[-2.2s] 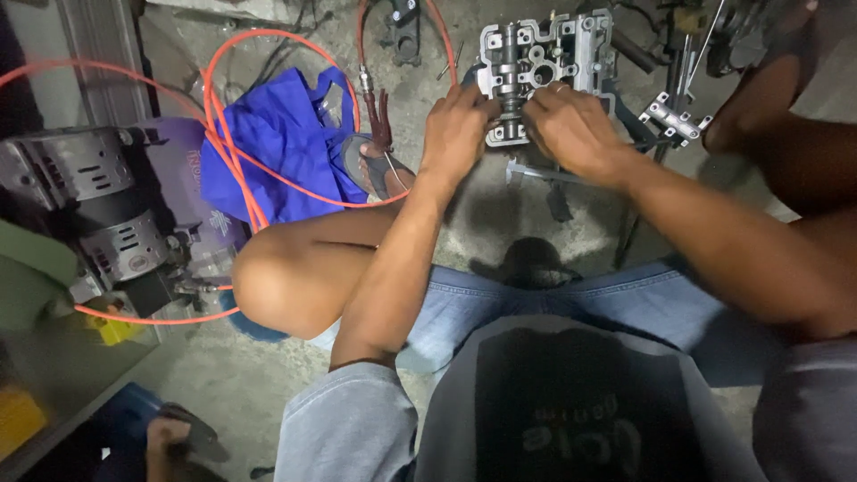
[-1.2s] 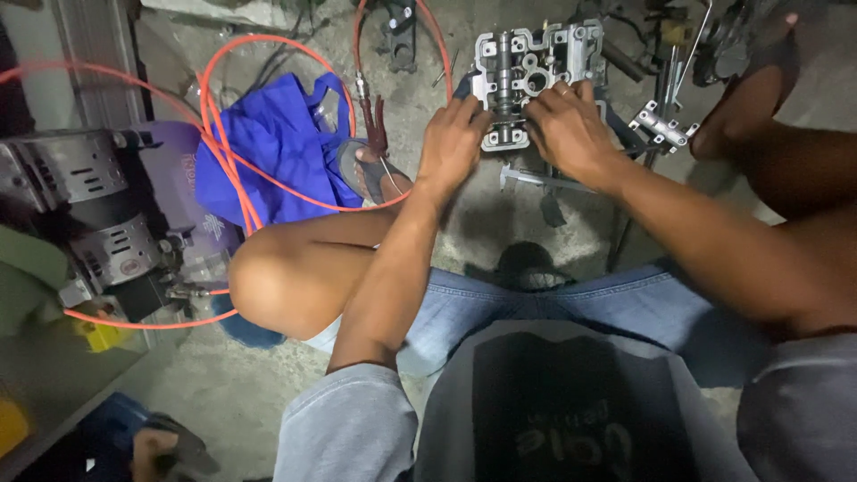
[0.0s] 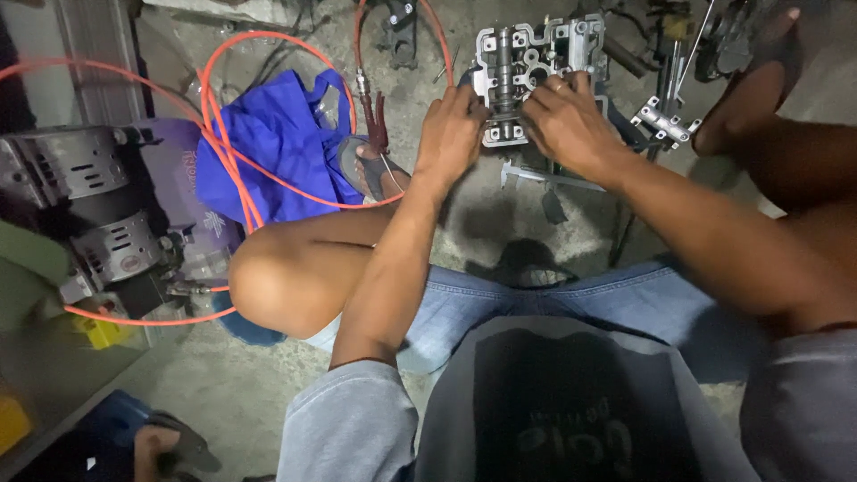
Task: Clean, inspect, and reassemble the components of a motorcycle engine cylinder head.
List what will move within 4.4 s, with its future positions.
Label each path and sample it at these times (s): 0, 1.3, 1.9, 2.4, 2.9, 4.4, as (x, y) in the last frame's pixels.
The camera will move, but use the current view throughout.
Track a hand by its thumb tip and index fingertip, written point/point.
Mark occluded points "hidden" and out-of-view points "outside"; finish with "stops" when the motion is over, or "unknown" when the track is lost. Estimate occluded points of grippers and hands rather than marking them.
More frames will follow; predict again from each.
left hand: (481, 125)/(479, 116) (478, 135)/(484, 118) (489, 118)/(492, 113) (480, 123)/(487, 117) (475, 100)/(474, 99) (459, 94)/(459, 85)
right hand: (530, 134)/(530, 119) (524, 130)/(532, 117) (527, 131)/(529, 115) (527, 135)/(521, 116) (528, 131)/(535, 116) (515, 128)/(510, 118)

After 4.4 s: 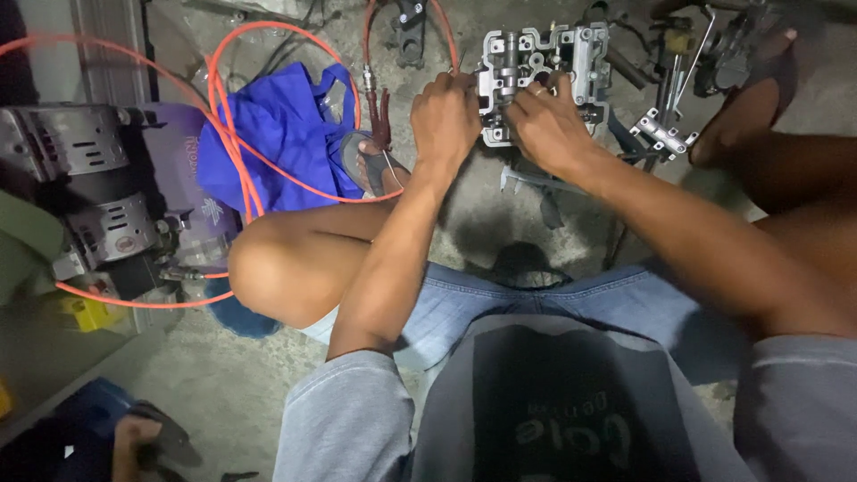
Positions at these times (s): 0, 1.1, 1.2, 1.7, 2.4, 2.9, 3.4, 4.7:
silver engine cylinder head: (544, 84) (542, 83) (542, 83) (546, 83) (544, 81) (550, 79) (552, 77) (561, 74)
left hand: (468, 93)/(468, 84) (465, 100)/(470, 86) (468, 100)/(471, 89) (470, 98)/(463, 87) (471, 99)/(474, 88) (467, 102)/(468, 90) (502, 120)/(506, 108) (513, 126)/(512, 105)
right hand: (521, 131)/(517, 120) (545, 135)/(538, 113) (537, 132)/(536, 114) (526, 131)/(531, 113) (522, 132)/(516, 117) (509, 135)/(505, 123) (542, 122)/(540, 101) (536, 128)/(531, 111)

